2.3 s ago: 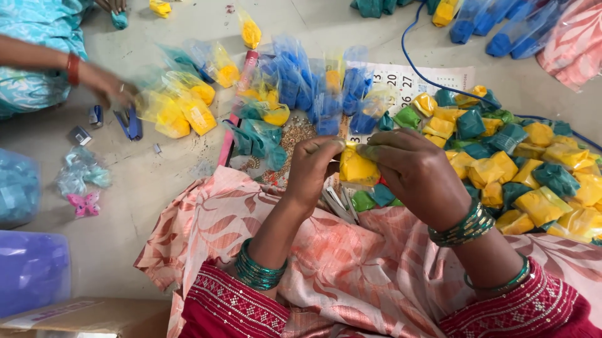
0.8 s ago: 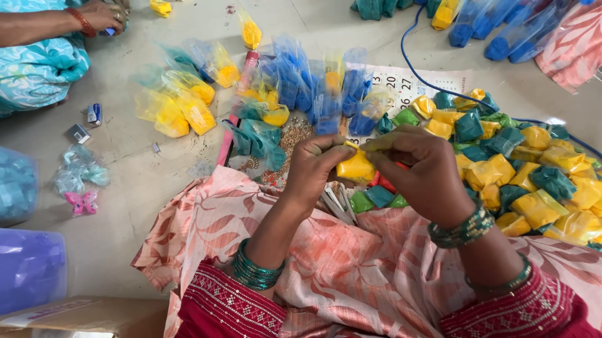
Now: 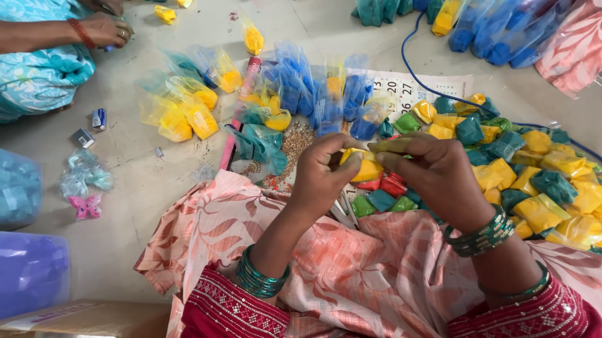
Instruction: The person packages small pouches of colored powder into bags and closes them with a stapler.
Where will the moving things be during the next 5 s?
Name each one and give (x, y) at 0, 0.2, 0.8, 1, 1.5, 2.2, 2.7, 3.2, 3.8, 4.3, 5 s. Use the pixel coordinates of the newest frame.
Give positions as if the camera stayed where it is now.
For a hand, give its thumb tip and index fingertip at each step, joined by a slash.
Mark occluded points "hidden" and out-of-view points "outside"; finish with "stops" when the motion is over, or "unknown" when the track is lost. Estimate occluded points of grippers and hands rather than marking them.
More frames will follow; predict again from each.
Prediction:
yellow powder pouch: (362, 165) (362, 166) (362, 154) (352, 154) (347, 147) (321, 144) (311, 146) (340, 154) (346, 158) (349, 158) (345, 153)
silver metal stapler: (343, 210) (343, 210) (343, 210) (343, 210) (343, 210) (343, 210) (346, 187) (371, 183) (373, 183) (385, 187) (358, 189)
left hand: (359, 158)/(360, 151) (362, 161)/(362, 152) (368, 160)/(370, 143) (357, 147)/(362, 143) (357, 144)/(357, 137) (329, 136)/(331, 131) (319, 137)/(322, 134) (352, 154)/(352, 146) (357, 158)/(363, 156) (360, 175)/(363, 163) (342, 148)/(348, 146)
right hand: (387, 160)/(378, 149) (382, 164)/(377, 155) (379, 158)/(377, 151) (371, 159)/(368, 153) (361, 157)/(364, 152) (345, 192)/(352, 183) (350, 186)/(345, 170) (365, 200)/(355, 177) (363, 198)/(356, 181) (366, 191)/(365, 177) (348, 195)/(356, 174)

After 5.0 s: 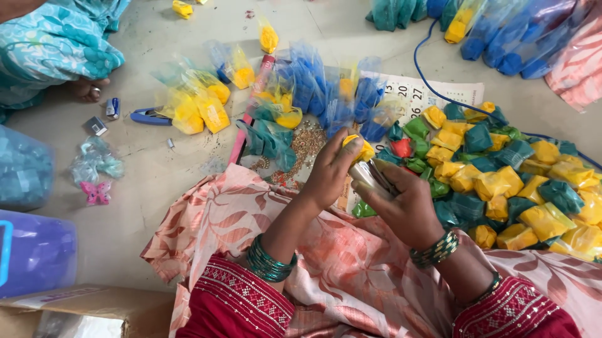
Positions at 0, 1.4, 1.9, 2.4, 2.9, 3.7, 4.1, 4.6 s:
silver metal stapler: (373, 179) (361, 220) (364, 226) (356, 212) stops
blue powder pouch: (338, 125) (338, 125) (340, 133) (369, 135) (389, 150) (390, 148) (396, 157) (401, 169)
left hand: (357, 143)/(362, 143) (387, 187)/(383, 192) (370, 207)/(362, 208) (348, 143)/(359, 148) (359, 147)/(374, 155) (359, 150)/(365, 144) (365, 156)/(363, 160) (369, 159)/(373, 166)
right hand: (361, 188)/(369, 168) (537, 147)/(545, 155) (350, 142)/(347, 124) (401, 144)/(399, 138) (407, 166)/(407, 163) (407, 140)/(417, 138) (408, 144)/(418, 151) (421, 151)/(431, 136)

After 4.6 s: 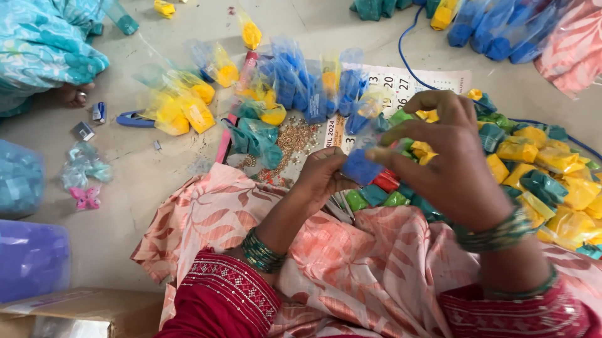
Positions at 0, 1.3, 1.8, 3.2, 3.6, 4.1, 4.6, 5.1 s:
blue powder pouch: (361, 165) (373, 137) (370, 140) (386, 149) (381, 146) (383, 154) (377, 165) (361, 158)
left hand: (346, 155)/(350, 161) (363, 152)/(369, 156) (367, 160)/(376, 155) (373, 165)/(363, 150) (366, 162)/(358, 150) (373, 161)/(367, 152) (370, 159)/(366, 153) (351, 147)/(345, 147)
right hand: (381, 146)/(390, 131) (409, 129)/(416, 114) (389, 140)/(394, 119) (375, 171)/(369, 161) (372, 169)/(367, 159) (370, 177)/(370, 168) (362, 189)/(358, 171) (354, 187)/(350, 179)

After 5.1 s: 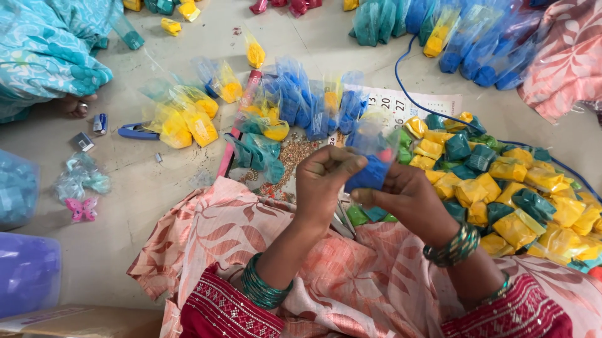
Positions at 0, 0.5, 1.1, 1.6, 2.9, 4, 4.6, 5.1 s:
blue powder pouch: (368, 172) (366, 173) (360, 183) (364, 184) (373, 184) (354, 191) (361, 200) (351, 199)
left hand: (359, 161)/(353, 161) (356, 160)/(351, 159) (355, 162)/(350, 161) (362, 165)/(358, 163) (370, 169)/(359, 144) (362, 170)/(360, 163) (362, 167)/(368, 155) (353, 158)/(360, 151)
right hand: (360, 200)/(355, 192) (374, 170)/(389, 154) (372, 171)/(373, 158) (393, 156)/(395, 146) (398, 158)/(396, 151) (378, 174)/(376, 166) (382, 169)/(377, 161) (378, 168)/(376, 145)

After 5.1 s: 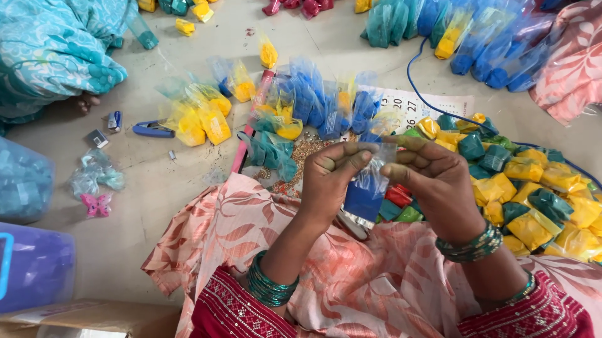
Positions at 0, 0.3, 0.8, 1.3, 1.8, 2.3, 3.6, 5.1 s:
blue powder pouch: (365, 195) (371, 195) (372, 195) (369, 183) (369, 195) (369, 195) (348, 168) (360, 163)
left hand: (367, 155)/(373, 148) (371, 160)/(377, 147) (358, 153)/(365, 157) (372, 155)/(371, 140) (363, 156)/(373, 149) (368, 162)/(369, 155) (320, 141)/(319, 133) (369, 179)/(372, 150)
right hand: (392, 164)/(391, 142) (389, 162)/(388, 152) (396, 159)/(383, 156) (388, 161)/(383, 142) (390, 163)/(385, 151) (393, 170)/(384, 157) (353, 167)/(357, 167) (376, 166)/(380, 165)

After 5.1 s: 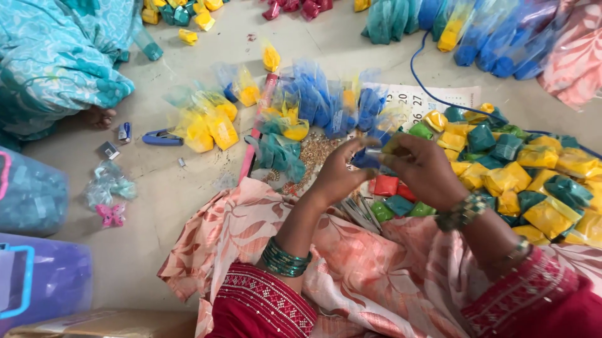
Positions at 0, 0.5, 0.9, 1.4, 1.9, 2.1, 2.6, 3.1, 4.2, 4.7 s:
blue powder pouch: (367, 158) (372, 180) (378, 175) (382, 173) (374, 173) (370, 172) (365, 170) (355, 171) (366, 176) (381, 179)
left hand: (377, 172)/(378, 144) (369, 152)/(374, 156) (372, 150)/(376, 150) (376, 149)/(381, 148) (363, 150)/(371, 152) (370, 150)/(376, 154) (359, 144)/(365, 145) (328, 136)/(335, 135) (348, 150)/(356, 143) (379, 162)/(382, 166)
right hand: (383, 160)/(387, 158) (395, 157)/(388, 148) (398, 154)/(389, 146) (392, 152)/(389, 143) (395, 162)/(386, 153) (396, 164)/(384, 153) (378, 156)/(378, 152) (364, 167)/(364, 166) (374, 170)/(375, 169) (390, 160)/(391, 154)

